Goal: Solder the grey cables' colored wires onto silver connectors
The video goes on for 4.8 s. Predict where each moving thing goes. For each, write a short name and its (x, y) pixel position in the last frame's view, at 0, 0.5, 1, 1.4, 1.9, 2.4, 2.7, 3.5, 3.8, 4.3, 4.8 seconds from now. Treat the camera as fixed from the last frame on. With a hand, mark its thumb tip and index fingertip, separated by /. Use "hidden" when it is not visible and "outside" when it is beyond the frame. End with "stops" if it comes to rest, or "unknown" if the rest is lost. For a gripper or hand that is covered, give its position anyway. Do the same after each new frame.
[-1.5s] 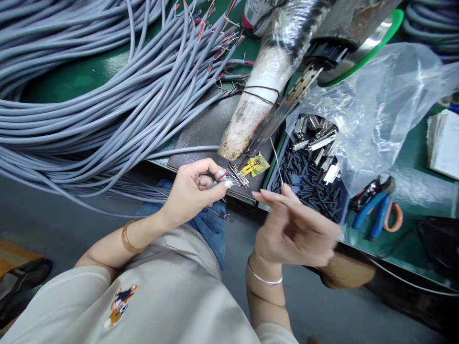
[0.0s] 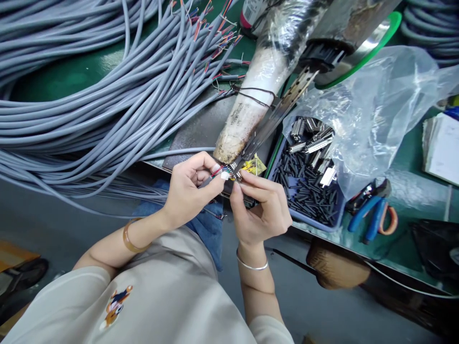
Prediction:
grey cable with colored wires: (215, 174) (216, 174) (214, 179) (205, 204) (199, 211) (204, 207) (204, 201) (204, 197) (208, 184) (212, 180) (209, 185)
silver connector: (233, 172) (233, 172) (228, 175) (222, 203) (226, 208) (220, 199) (222, 193) (222, 188) (226, 178) stops
thin solder wire: hidden hidden hidden (267, 176) (258, 166) (269, 175) (264, 173) hidden hidden hidden hidden
left hand: (236, 178)/(215, 179) (242, 181)/(215, 179) (230, 186)/(215, 184) (222, 208)/(207, 202) (213, 220)/(209, 209) (217, 215)/(212, 208) (211, 212)/(213, 202) (224, 205)/(209, 196) (227, 188)/(212, 186) (229, 181)/(216, 180) (226, 186)/(215, 178)
right hand: (232, 184)/(236, 188) (231, 182)/(235, 186) (229, 188)/(232, 194) (237, 225)/(241, 231) (233, 205)/(236, 212) (272, 214)/(270, 207) (264, 210)/(269, 211) (226, 204)/(226, 207) (232, 196)/(231, 203) (234, 187)/(234, 193) (234, 192)/(233, 198)

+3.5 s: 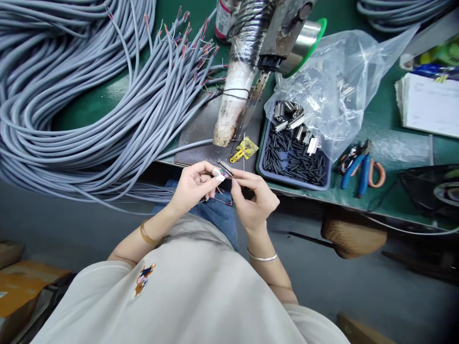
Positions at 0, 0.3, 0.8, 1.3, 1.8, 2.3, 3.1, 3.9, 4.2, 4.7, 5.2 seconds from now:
grey cable with colored wires: (214, 178) (215, 168) (218, 163) (215, 167) (215, 165) (215, 164) (212, 176) (221, 183) stops
silver connector: (226, 168) (228, 160) (231, 156) (229, 158) (229, 156) (229, 155) (228, 164) (233, 173) (225, 172) (229, 170) (229, 170)
thin solder wire: hidden hidden hidden hidden hidden hidden (262, 152) (281, 141) (285, 138) (253, 144) (251, 145)
small black heat-shrink sleeve: hidden hidden hidden hidden hidden hidden hidden hidden (285, 156) (240, 176) (234, 177)
left hand: (230, 179)/(217, 178) (230, 167)/(218, 169) (230, 161)/(220, 162) (229, 166)/(219, 162) (221, 164)/(221, 166) (222, 161)/(221, 164) (220, 179)/(226, 174) (223, 190)/(233, 192) (223, 182)/(225, 183) stops
right hand: (232, 182)/(232, 183) (235, 174)/(235, 178) (236, 166)/(236, 170) (236, 171)/(236, 175) (235, 166)/(234, 170) (235, 165)/(234, 167) (248, 191)/(241, 192) (288, 152)/(286, 158) (284, 155)/(284, 159) (245, 177)/(241, 182) (238, 176)/(237, 183)

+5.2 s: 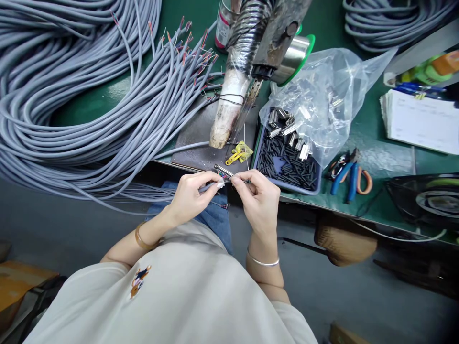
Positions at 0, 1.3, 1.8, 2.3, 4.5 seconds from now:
grey cable with colored wires: (214, 183) (212, 181) (211, 171) (213, 161) (203, 194)
silver connector: (224, 171) (224, 170) (220, 163) (226, 157) (212, 187)
left hand: (220, 184)/(223, 185) (223, 182)/(214, 183) (222, 172)/(212, 173) (225, 162)/(215, 164) (208, 199)/(210, 200)
right hand: (232, 177)/(231, 185) (267, 180)/(273, 165) (228, 176)/(232, 180) (231, 168)/(236, 172) unknown

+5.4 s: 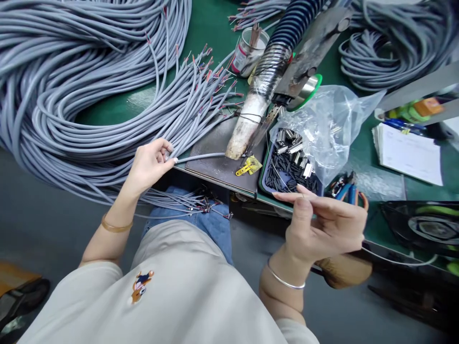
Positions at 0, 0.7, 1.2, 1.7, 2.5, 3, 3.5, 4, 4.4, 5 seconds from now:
grey cable with colored wires: (169, 156) (123, 126) (241, 201) (228, 192) (231, 187) (230, 188) (229, 189) (233, 188) (231, 192) (229, 191)
thin solder wire: (279, 176) (306, 180) (275, 160) (263, 155) (255, 162) (259, 157) (260, 158) (259, 156) (262, 158) (259, 161)
left hand: (177, 159)/(175, 152) (158, 122)/(151, 126) (243, 205)/(244, 204) (245, 196)/(232, 193) (236, 192)/(232, 190) (235, 191)/(234, 190) (234, 192)/(237, 190) (243, 192)/(237, 191) (239, 195)/(239, 196) (236, 193)/(236, 193)
right hand: (296, 195)/(301, 195) (326, 213)/(313, 201) (281, 189)/(269, 185) (242, 188)/(242, 194) (243, 182)/(240, 184) (243, 184)/(241, 187) (240, 186)/(242, 190) (243, 186)/(240, 188) (245, 191)/(241, 191) (244, 190)/(242, 192)

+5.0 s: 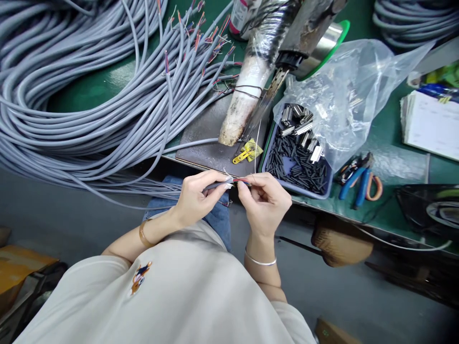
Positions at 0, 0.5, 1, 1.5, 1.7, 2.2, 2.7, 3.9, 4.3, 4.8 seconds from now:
grey cable with colored wires: (222, 183) (222, 181) (223, 181) (223, 190) (224, 184) (221, 181) (220, 180) (219, 190) (210, 180) (232, 216)
thin solder wire: (257, 146) (262, 147) (257, 148) (253, 149) (254, 149) (256, 146) (253, 150) (264, 150) (306, 167) hidden
left hand: (229, 185)/(230, 184) (227, 182)/(230, 182) (228, 183)/(233, 186) (238, 193)/(231, 188) (235, 186)/(232, 187) (232, 183)/(224, 186) (234, 183)/(223, 184) (230, 192)/(221, 195) (224, 184)/(214, 188) (237, 218)/(231, 224)
right hand: (239, 181)/(237, 183) (236, 183)/(229, 179) (238, 181)/(234, 180) (235, 183)/(236, 187) (236, 181)/(235, 186) (256, 175)/(242, 182) (234, 184)/(232, 190) (235, 191)/(238, 182) (305, 204)/(292, 198) (312, 137)/(309, 143)

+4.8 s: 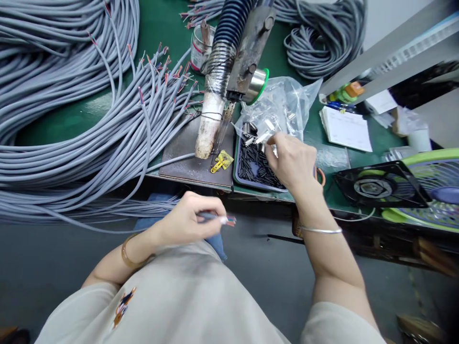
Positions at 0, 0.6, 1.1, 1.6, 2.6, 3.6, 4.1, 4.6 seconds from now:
grey cable with colored wires: (217, 219) (187, 182) (210, 193) (203, 184) (201, 181) (200, 178) (203, 172) (203, 171)
silver connector: hidden (289, 142) (220, 188) (216, 180) (218, 183) (217, 173) (219, 170) (218, 168)
left hand: (221, 220)/(217, 227) (198, 181)/(190, 184) (220, 194)/(213, 195) (213, 185)/(206, 187) (211, 185)/(205, 186) (210, 179)/(202, 182) (213, 173)/(206, 176) (211, 172)/(205, 176)
right hand: (266, 146)/(266, 151) (282, 146)/(289, 150) (224, 186)/(229, 190) (221, 187)/(225, 191) (226, 184)/(227, 188) (226, 180)/(227, 183) (223, 175)/(225, 182) (222, 175)/(224, 181)

